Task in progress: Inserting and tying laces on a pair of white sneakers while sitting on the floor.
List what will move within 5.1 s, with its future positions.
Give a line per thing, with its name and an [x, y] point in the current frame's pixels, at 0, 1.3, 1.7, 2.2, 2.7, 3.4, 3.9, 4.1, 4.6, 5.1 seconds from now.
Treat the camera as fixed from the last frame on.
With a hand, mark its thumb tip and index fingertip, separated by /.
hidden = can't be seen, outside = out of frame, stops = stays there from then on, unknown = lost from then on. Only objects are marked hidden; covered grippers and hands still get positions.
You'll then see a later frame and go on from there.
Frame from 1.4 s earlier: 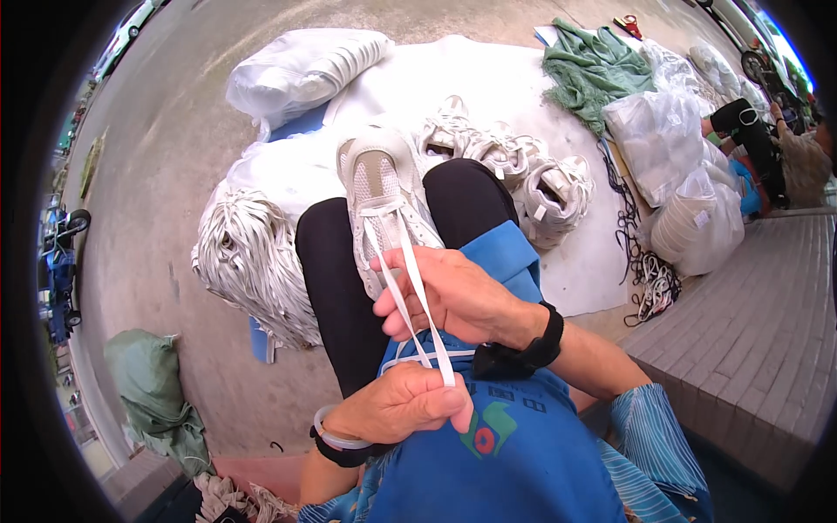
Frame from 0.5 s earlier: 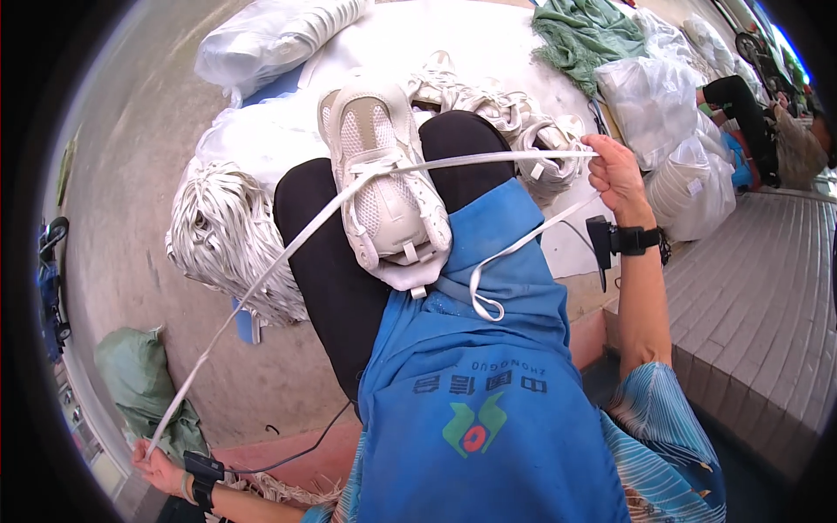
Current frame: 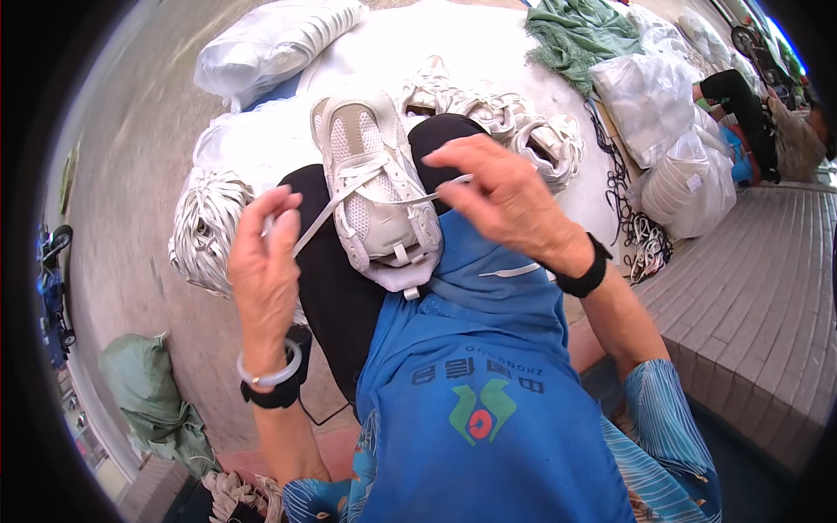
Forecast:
white sneaker: [377, 190] [377, 190] [377, 190] [377, 190] [377, 190] [373, 189] [370, 184] [370, 188] [364, 153] [373, 140]
white shoelace: [368, 179] [366, 178] [365, 180] [366, 180] [366, 179] [364, 177] [365, 171] [363, 172] [352, 182] [354, 170]
left hand: [282, 213]/[280, 191] [298, 233]/[306, 221] [324, 236]/[329, 233] [319, 213]/[326, 210] [320, 196]/[320, 204] [341, 194]/[332, 198] [350, 212]/[327, 174] [344, 209]/[325, 174] [345, 223]/[314, 198] [349, 204]/[330, 186]
right hand: [446, 185]/[438, 161] [508, 286]/[508, 273] [508, 276]/[513, 271] [441, 200]/[449, 196] [415, 163]/[415, 159] [400, 172]/[408, 169] [414, 189]/[415, 176] [421, 184]/[411, 166] [387, 203]/[383, 190] [388, 192]/[391, 177]

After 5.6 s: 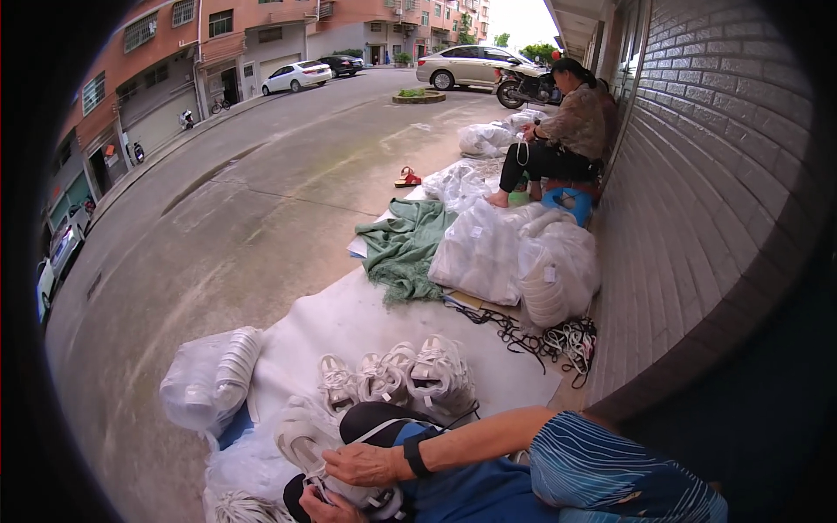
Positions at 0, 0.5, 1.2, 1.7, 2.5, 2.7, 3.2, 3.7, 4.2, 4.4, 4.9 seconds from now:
white sneaker: [318, 447] [318, 449] [324, 465] [317, 460] [329, 468] stops
white shoelace: [318, 471] [320, 472] [327, 466] [339, 456] [321, 475] [324, 472] [361, 479] outside [411, 518] [411, 521] [355, 495]
left hand: [325, 489]/[311, 483] [329, 490]/[315, 486] [328, 489]/[316, 483] [319, 487]/[315, 483] [338, 482]/[361, 477] [357, 492]/[377, 497] outside [342, 487]/[362, 485] [354, 498]/[378, 503] [346, 504]/[372, 509] [412, 506]/[426, 516]
right hand: [345, 476]/[340, 468] [351, 478]/[347, 468] [358, 507]/[354, 501] [334, 485]/[332, 479] outside [408, 497]/[419, 506] [380, 490]/[395, 501] outside [346, 469]/[343, 464] [344, 462]/[351, 460] [356, 498]/[370, 509]

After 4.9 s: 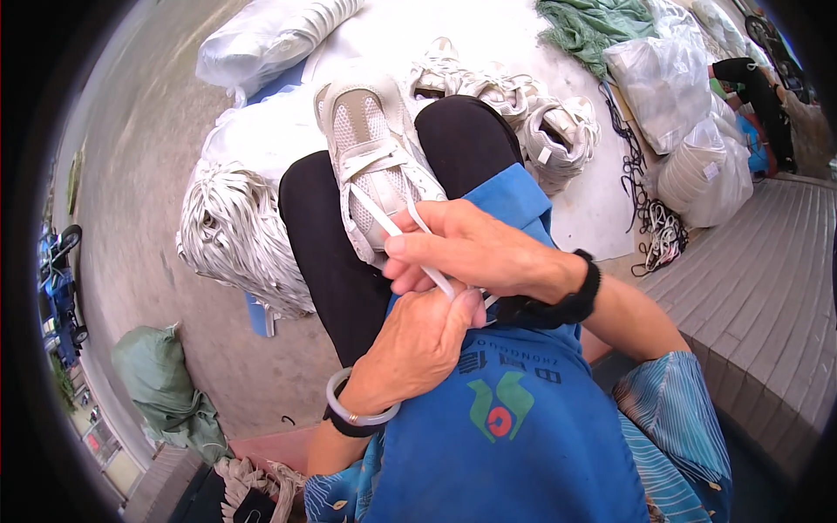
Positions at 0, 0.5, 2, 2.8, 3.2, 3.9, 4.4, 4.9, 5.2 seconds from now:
white shoelace: [392, 225] [400, 205] [397, 208] [388, 212] [356, 202] [386, 178] stops
left hand: [469, 296]/[469, 319] [349, 180]/[348, 161] [367, 212]/[330, 179] [329, 238]/[341, 217] [301, 245]/[323, 260] [164, 422]/[162, 426] [155, 410]/[148, 390] [346, 257]/[352, 251] [340, 239]/[343, 231]
right hand: [393, 233]/[398, 258] [412, 217]/[421, 232] [424, 235]/[442, 212] [407, 309]/[404, 292] [433, 267]/[434, 261] [584, 125]/[578, 129] [538, 193]/[530, 182] [503, 249]/[503, 245] [496, 252]/[492, 245]

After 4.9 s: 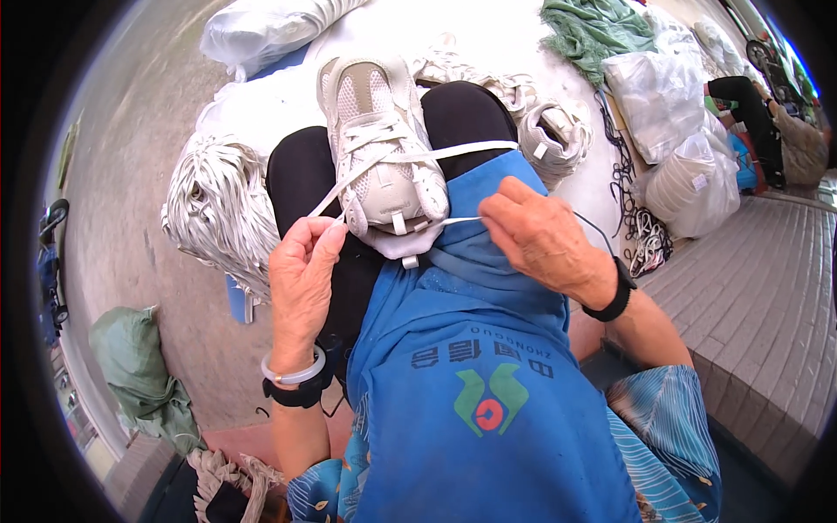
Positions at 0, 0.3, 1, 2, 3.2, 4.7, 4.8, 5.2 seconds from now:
white shoelace: [382, 157] [383, 156] [379, 156] [380, 152] [371, 152] [366, 138] [367, 140] [391, 213]
left hand: [337, 229]/[344, 226] [333, 210]/[336, 204] [323, 165]/[329, 169] [329, 161]/[332, 164] [327, 184]/[326, 160] [499, 349]/[503, 341] [514, 336]/[512, 326] [374, 176]/[424, 182]
right hand: [497, 232]/[498, 228] [490, 235]/[487, 227] [446, 152]/[450, 151] [436, 136]/[442, 139] [412, 151]/[431, 139] [401, 250]/[393, 256] [398, 231]/[394, 237] outside/[449, 510]

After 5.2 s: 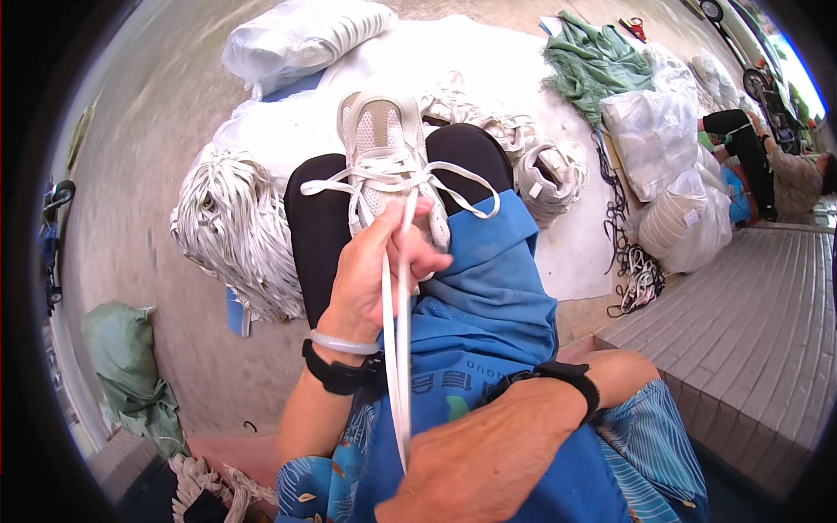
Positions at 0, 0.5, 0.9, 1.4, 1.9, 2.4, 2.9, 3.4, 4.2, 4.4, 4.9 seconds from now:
white shoelace: [399, 242] [439, 296] [458, 302] [424, 272] [409, 262] [389, 236] [394, 239] [383, 225] [397, 265] stops
left hand: [384, 207]/[428, 216] [528, 468]/[533, 459] [434, 362]/[432, 351] [365, 192]/[361, 181] [347, 218]/[353, 217] [384, 247]/[391, 261] [385, 245]/[384, 266] [340, 213]/[341, 243] [367, 198]/[365, 192] [365, 206]/[359, 201] [371, 207]/[376, 182]
right hand: outside/[436, 514] [459, 251]/[432, 297] [445, 289]/[445, 315] [412, 316]/[423, 339] [402, 355]/[411, 360] [414, 324]/[419, 304] [417, 189]/[421, 188] [439, 181]/[437, 174] [428, 223]/[401, 190] stops

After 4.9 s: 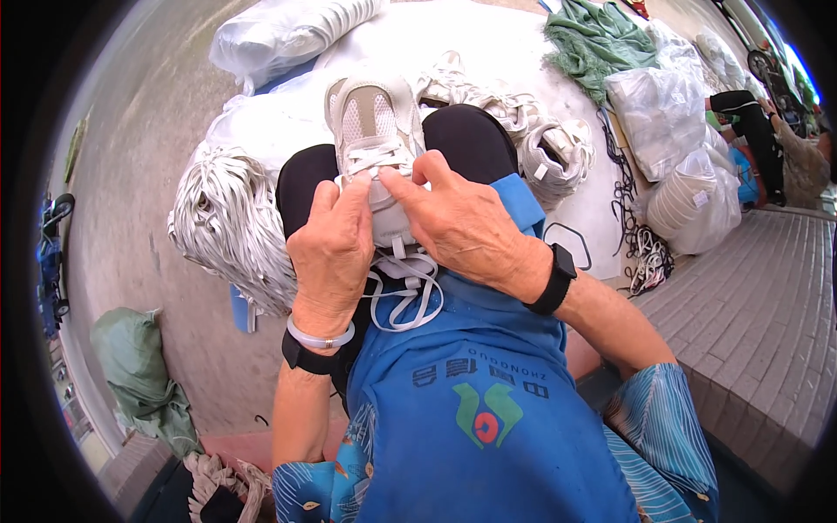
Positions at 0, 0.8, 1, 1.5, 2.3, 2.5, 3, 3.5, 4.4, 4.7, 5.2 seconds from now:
white shoelace: [395, 265] [415, 236] [384, 198] [385, 188] stops
left hand: [362, 200]/[365, 173] [457, 304]/[462, 329] [271, 295]/[308, 330] [130, 374]/[130, 370] [289, 218]/[298, 204] [322, 200]/[328, 202] [305, 216]/[306, 211] [327, 212]/[329, 213] [328, 188]/[330, 191] [331, 185]/[336, 188] [333, 187]/[338, 191]
right hand: [421, 212]/[391, 174] [394, 227]/[370, 241] [453, 198]/[443, 221] [518, 198]/[518, 214] [529, 157]/[526, 150] [461, 184]/[456, 173] [495, 183]/[495, 170] [481, 263]/[486, 257] [467, 205]/[467, 197] [450, 189]/[448, 180] [452, 176]/[455, 179]

